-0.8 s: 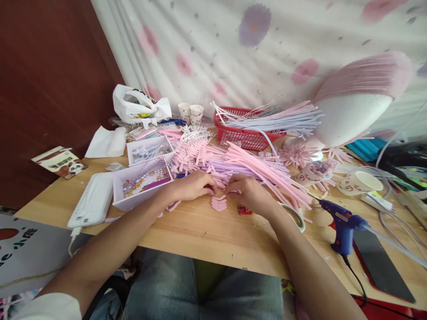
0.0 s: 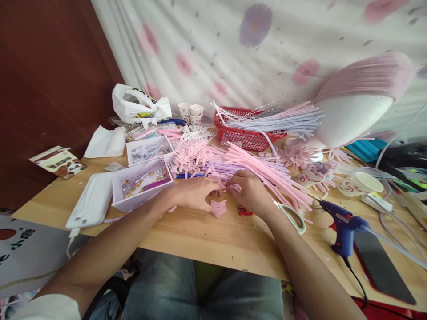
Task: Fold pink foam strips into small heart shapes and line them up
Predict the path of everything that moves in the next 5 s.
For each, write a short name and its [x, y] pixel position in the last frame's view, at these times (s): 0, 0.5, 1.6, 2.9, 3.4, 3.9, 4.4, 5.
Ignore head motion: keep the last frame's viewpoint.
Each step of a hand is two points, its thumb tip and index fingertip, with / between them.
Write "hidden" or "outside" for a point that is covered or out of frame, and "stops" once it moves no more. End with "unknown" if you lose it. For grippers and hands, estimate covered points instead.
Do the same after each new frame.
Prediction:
short pink foam strip: hidden hidden [224, 180] [224, 192] [220, 192] [219, 197] [219, 200] [219, 205]
left hand: [218, 213]/[221, 200] [215, 169]/[215, 176] [223, 183]/[226, 180] [223, 194]/[223, 198] [212, 190]/[219, 191] [212, 191]/[219, 198] [212, 193]/[221, 199] [210, 192]/[219, 196]
right hand: [229, 186]/[226, 188] [225, 188]/[224, 187] [229, 181]/[228, 184] [225, 195]/[224, 199] [227, 193]/[223, 194] [232, 196]/[219, 198] [233, 199]/[221, 203] [237, 199]/[233, 204]

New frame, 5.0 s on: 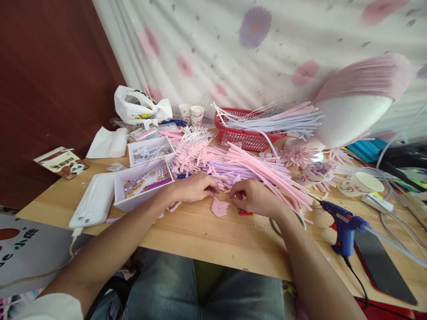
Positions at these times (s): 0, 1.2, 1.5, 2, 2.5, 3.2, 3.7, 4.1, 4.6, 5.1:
short pink foam strip: hidden hidden hidden [234, 176] [225, 179] [219, 199] stops
left hand: [211, 192]/[220, 196] [212, 184]/[221, 187] [212, 177]/[221, 180] [215, 174]/[223, 173] [222, 184]/[225, 183] [213, 194]/[222, 201] [213, 217]/[224, 204] [215, 181]/[220, 182] [220, 176]/[223, 169] [222, 179]/[223, 178]
right hand: [237, 200]/[234, 204] [237, 194]/[232, 195] [231, 192]/[228, 194] [232, 177]/[231, 170] [226, 181]/[228, 181] [227, 200]/[222, 204] [235, 183]/[235, 190] [232, 189]/[231, 191] [235, 180]/[233, 183] [228, 180]/[228, 180]

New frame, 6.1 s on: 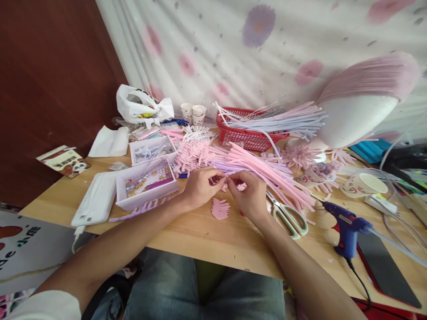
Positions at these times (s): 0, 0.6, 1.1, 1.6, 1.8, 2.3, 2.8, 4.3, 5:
short pink foam strip: [227, 178] [227, 173] [227, 177] [231, 177] [231, 177] [231, 180] [231, 182] [221, 198] [220, 200]
left hand: [224, 178]/[226, 180] [227, 176]/[229, 170] [228, 174]/[225, 177] [234, 182]/[230, 177] [233, 182]/[230, 180] [233, 183]/[230, 183] [234, 185]/[229, 186] [212, 208]/[219, 205] [215, 178]/[218, 180]
right hand: [231, 180]/[228, 183] [232, 177]/[230, 180] [227, 181]/[229, 178] [234, 177]/[234, 181] [231, 179]/[232, 183] [232, 180]/[233, 185] [232, 183]/[232, 187] [224, 218]/[224, 204] [232, 189]/[228, 189]

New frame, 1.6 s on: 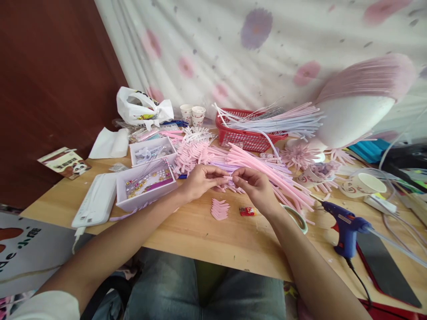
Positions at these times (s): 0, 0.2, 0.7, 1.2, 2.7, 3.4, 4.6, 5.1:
short pink foam strip: [230, 178] [230, 178] [230, 181] [230, 183] [220, 199] stops
left hand: [233, 183]/[230, 178] [232, 182]/[229, 181] [232, 183]/[229, 184] [233, 186]/[228, 186] [212, 208]/[219, 205] [214, 179]/[217, 181] [221, 182]/[223, 183] [220, 180]/[222, 183]
right hand: [233, 178]/[233, 181] [230, 180]/[231, 184] [231, 181]/[232, 186] [231, 183]/[232, 187] [224, 219]/[223, 204] [231, 190]/[227, 190] [228, 183]/[223, 184] [229, 182]/[226, 184]

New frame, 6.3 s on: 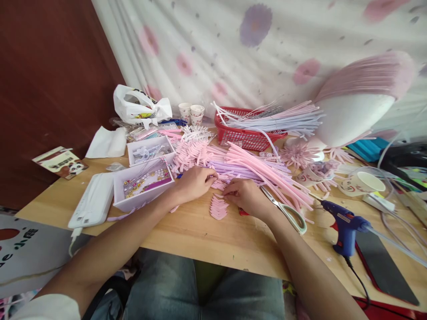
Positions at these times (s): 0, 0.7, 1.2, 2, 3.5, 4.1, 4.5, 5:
short pink foam strip: hidden hidden [222, 184] [224, 185] [219, 193] [218, 198] stops
left hand: [214, 178]/[218, 180] [214, 193]/[221, 197] [220, 185]/[223, 186] [222, 186]/[224, 188] [213, 187]/[217, 191] [208, 181]/[208, 186] [219, 182]/[222, 182] [225, 181]/[225, 179]
right hand: [228, 196]/[222, 198] [230, 196]/[225, 199] [226, 189]/[222, 188] [227, 189]/[227, 190] [227, 196]/[221, 197] [228, 185]/[223, 186] [226, 184]/[222, 186] [228, 182]/[226, 184]

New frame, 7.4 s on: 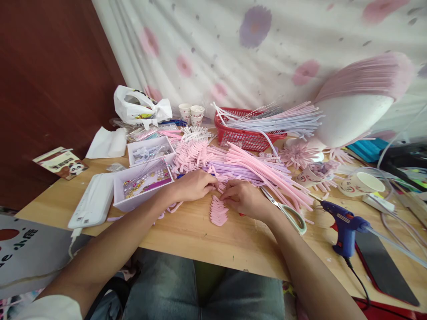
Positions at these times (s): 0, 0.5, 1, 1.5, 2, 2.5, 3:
short pink foam strip: hidden [219, 189] [217, 188] [219, 195] stops
left hand: [213, 187]/[217, 191] [214, 185]/[214, 188] [212, 187]/[214, 190] [216, 178]/[223, 178] [217, 174]/[223, 173] [222, 181]/[224, 181] [223, 186]/[224, 190]
right hand: [227, 200]/[220, 204] [224, 190]/[222, 188] [221, 193]/[221, 195] [230, 185]/[224, 185] [230, 189]/[225, 190] [227, 183]/[227, 185] [228, 189]/[227, 191]

